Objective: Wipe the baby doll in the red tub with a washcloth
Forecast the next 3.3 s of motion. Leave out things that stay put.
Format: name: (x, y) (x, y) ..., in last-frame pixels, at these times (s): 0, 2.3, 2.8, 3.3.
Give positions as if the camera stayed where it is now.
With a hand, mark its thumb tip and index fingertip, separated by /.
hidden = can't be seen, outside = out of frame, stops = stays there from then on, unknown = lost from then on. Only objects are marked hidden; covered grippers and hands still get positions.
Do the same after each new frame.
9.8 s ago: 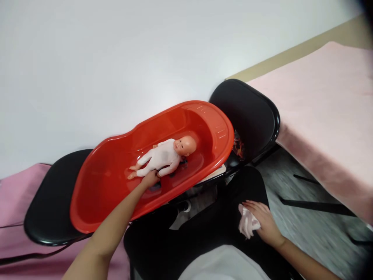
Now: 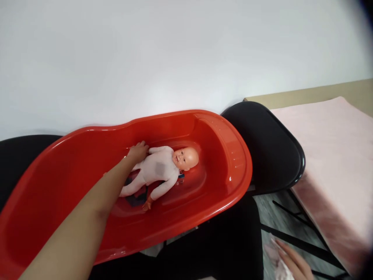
white washcloth: hidden (148, 146) (180, 197) (225, 270)

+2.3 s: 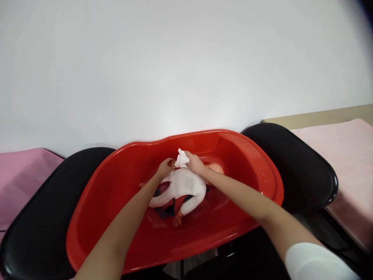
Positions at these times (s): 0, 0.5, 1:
white washcloth: (182, 159) (214, 208) outside

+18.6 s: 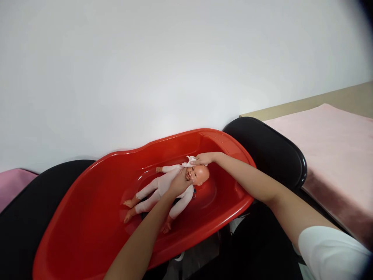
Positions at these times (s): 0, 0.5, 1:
white washcloth: (191, 162) (201, 167) (201, 167)
right hand: (189, 165)/(197, 168) (195, 167)/(197, 164) (198, 174)/(198, 169)

